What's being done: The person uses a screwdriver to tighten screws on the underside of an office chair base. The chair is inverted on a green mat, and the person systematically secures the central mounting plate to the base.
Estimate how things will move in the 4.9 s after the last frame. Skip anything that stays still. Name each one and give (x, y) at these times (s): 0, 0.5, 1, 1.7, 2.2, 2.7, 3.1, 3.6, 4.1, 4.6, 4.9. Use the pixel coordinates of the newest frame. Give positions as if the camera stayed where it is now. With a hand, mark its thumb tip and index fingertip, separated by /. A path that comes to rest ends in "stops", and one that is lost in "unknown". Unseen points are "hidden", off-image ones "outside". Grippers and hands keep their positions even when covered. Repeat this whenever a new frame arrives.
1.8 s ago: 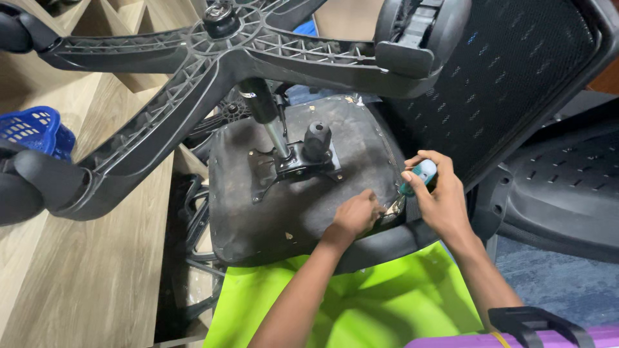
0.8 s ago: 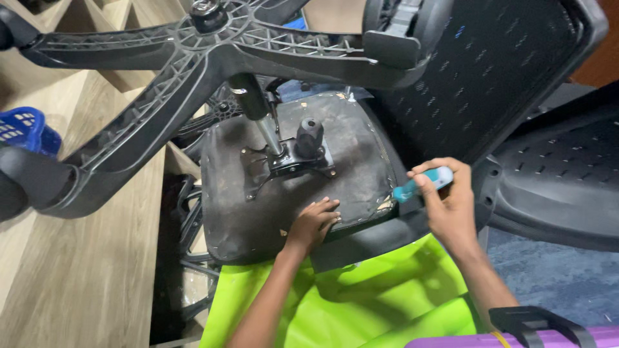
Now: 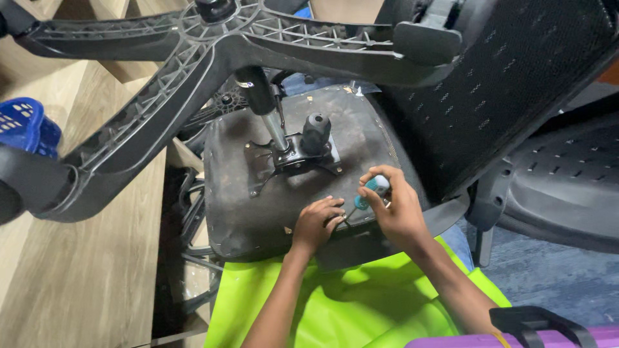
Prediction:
teal and white screwdriver: (368, 193) (359, 196) (354, 194) (350, 192) (347, 190) (344, 188) (344, 192) (346, 191) (349, 196) (345, 191) (345, 185)
left hand: (341, 219)/(341, 214) (343, 220)/(341, 215) (344, 219)/(342, 216) (336, 218)/(337, 213) (325, 218)/(335, 212) (324, 216)/(333, 211) (320, 212)/(324, 206) stops
right hand: (362, 191)/(373, 171) (354, 198)/(361, 177) (345, 189)/(346, 171) (335, 195)/(329, 172) (334, 196)/(329, 171) (344, 193)/(338, 169) (341, 194)/(336, 173) (343, 201)/(342, 179) (346, 199)/(345, 183) (344, 194)/(340, 174) (337, 178)/(343, 169)

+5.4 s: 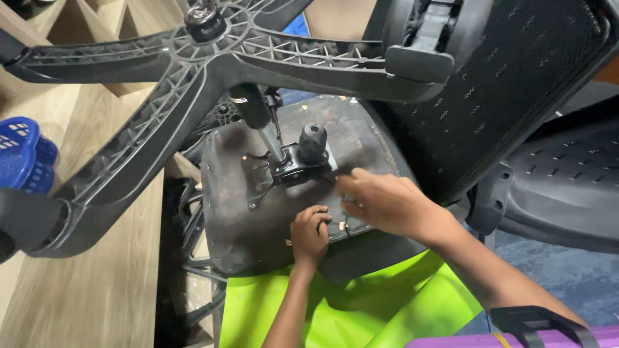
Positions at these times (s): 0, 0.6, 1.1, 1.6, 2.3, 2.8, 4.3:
teal and white screwdriver: (349, 198) (351, 193) (354, 210) (359, 208) hidden hidden hidden
left hand: (322, 224)/(328, 218) (324, 226)/(329, 221) (323, 225)/(330, 221) (353, 234)/(348, 226) (350, 231)/(347, 226) (349, 232)/(345, 225) (360, 224)/(358, 210)
right hand: (346, 207)/(347, 190) (339, 200)/(346, 190) (353, 224)/(349, 214) (352, 212)/(366, 192) (350, 209)/(366, 195) (350, 216)/(362, 209) (343, 230)/(336, 194)

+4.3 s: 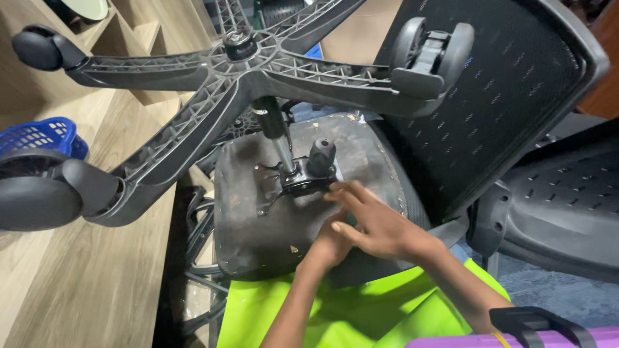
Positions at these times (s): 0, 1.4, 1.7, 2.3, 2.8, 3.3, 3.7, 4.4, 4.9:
teal and white screwdriver: hidden (353, 211) (353, 211) (347, 208) (344, 217) (337, 220) (337, 214) hidden hidden
left hand: (356, 231)/(354, 219) (355, 234)/(350, 209) (352, 229)/(346, 204) (350, 227)/(343, 200) (349, 233)/(344, 204) (352, 232)/(335, 206) (347, 233)/(337, 207) (345, 240)/(342, 235) (348, 240)/(343, 237)
right hand: (337, 230)/(331, 198) (345, 222)/(352, 197) (346, 220)/(350, 197) (348, 223)/(343, 190) (344, 230)/(330, 206) (336, 232)/(324, 206) (338, 224)/(330, 200) (335, 214)/(350, 208) (359, 227)/(339, 210)

